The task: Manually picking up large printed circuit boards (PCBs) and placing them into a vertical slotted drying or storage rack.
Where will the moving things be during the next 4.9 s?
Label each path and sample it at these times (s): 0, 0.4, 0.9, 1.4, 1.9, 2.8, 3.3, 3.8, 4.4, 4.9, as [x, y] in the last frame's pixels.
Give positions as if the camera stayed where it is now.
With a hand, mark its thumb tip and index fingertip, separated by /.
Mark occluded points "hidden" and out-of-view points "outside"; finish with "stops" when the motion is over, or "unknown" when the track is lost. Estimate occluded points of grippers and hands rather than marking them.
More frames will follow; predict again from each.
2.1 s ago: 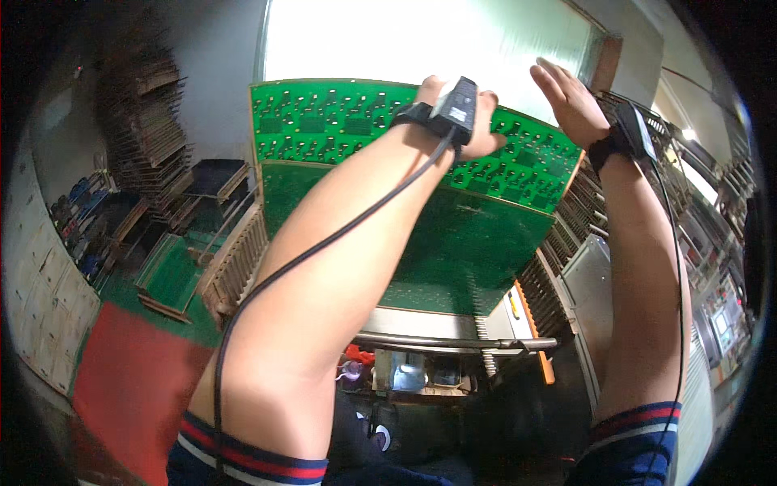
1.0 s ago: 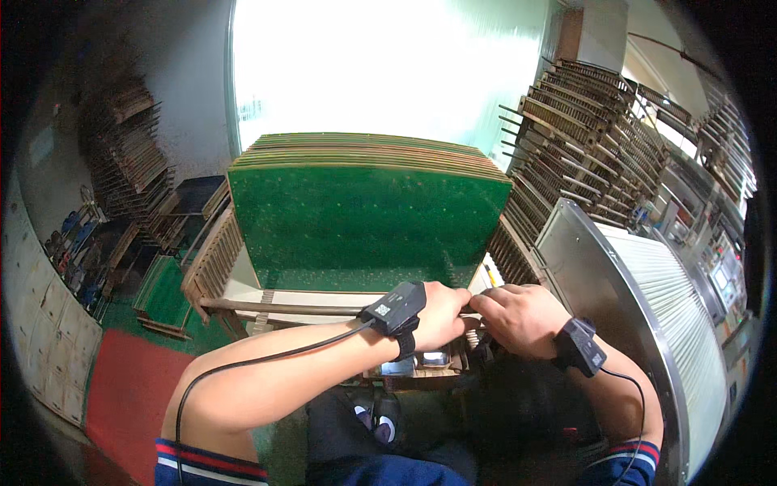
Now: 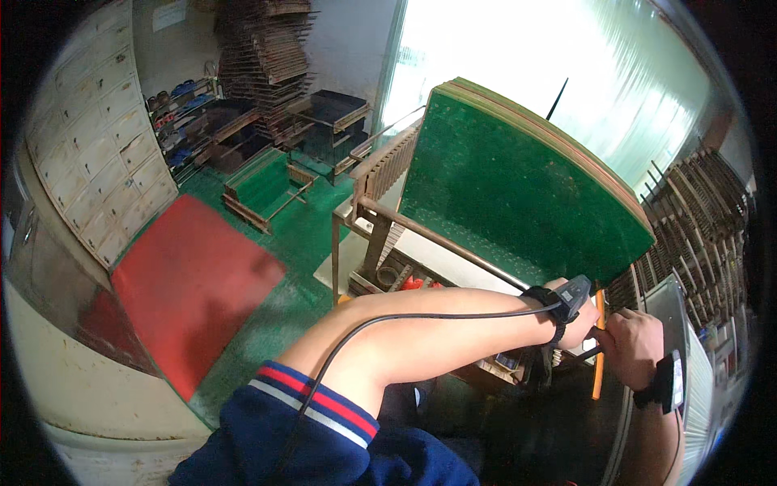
left hand: [581, 333]/[575, 325] [563, 327]/[559, 299] [567, 224]/[602, 215] [549, 209]/[578, 207] [525, 238]/[554, 237] [563, 270]/[568, 263] [583, 258]/[576, 250] [546, 276]/[555, 259] stops
right hand: [599, 337]/[614, 337] [680, 335]/[676, 320] [687, 391]/[694, 386] [684, 381]/[682, 376] [677, 379]/[676, 382] [689, 391]/[689, 385] stops

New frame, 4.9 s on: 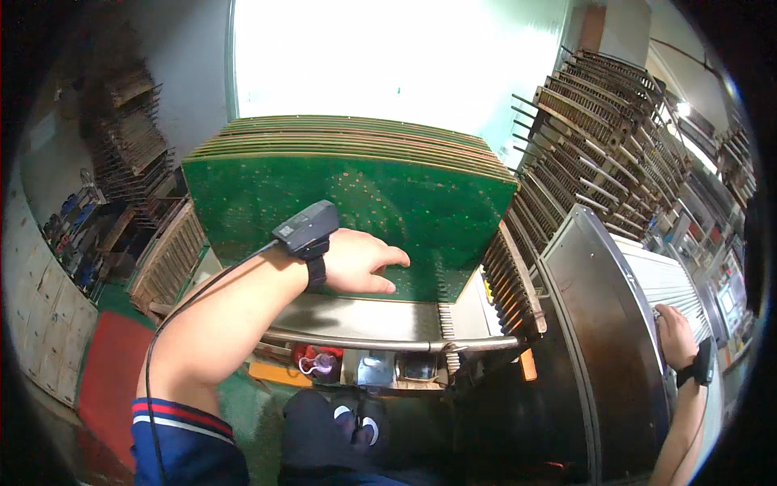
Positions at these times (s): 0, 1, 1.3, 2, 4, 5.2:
large green printed circuit board: hidden hidden hidden hidden [664, 141] [355, 120]
left hand: [390, 291]/[401, 264] [390, 288]/[402, 258] [387, 294]/[399, 267] [375, 291]/[388, 263] [277, 50]/[276, 22] [183, 147]/[190, 146]

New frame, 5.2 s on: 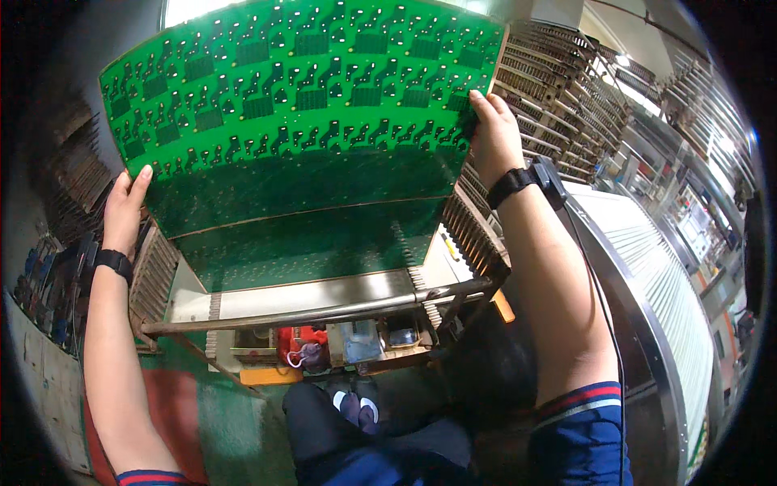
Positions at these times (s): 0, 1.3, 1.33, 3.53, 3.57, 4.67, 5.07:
large green printed circuit board: [306, 115] [315, 214] stops
left hand: [146, 169]/[150, 167] [370, 276]/[384, 242] [369, 276]/[382, 243] [370, 277]/[376, 246] stops
right hand: [471, 93]/[465, 91] [608, 239]/[606, 231] stops

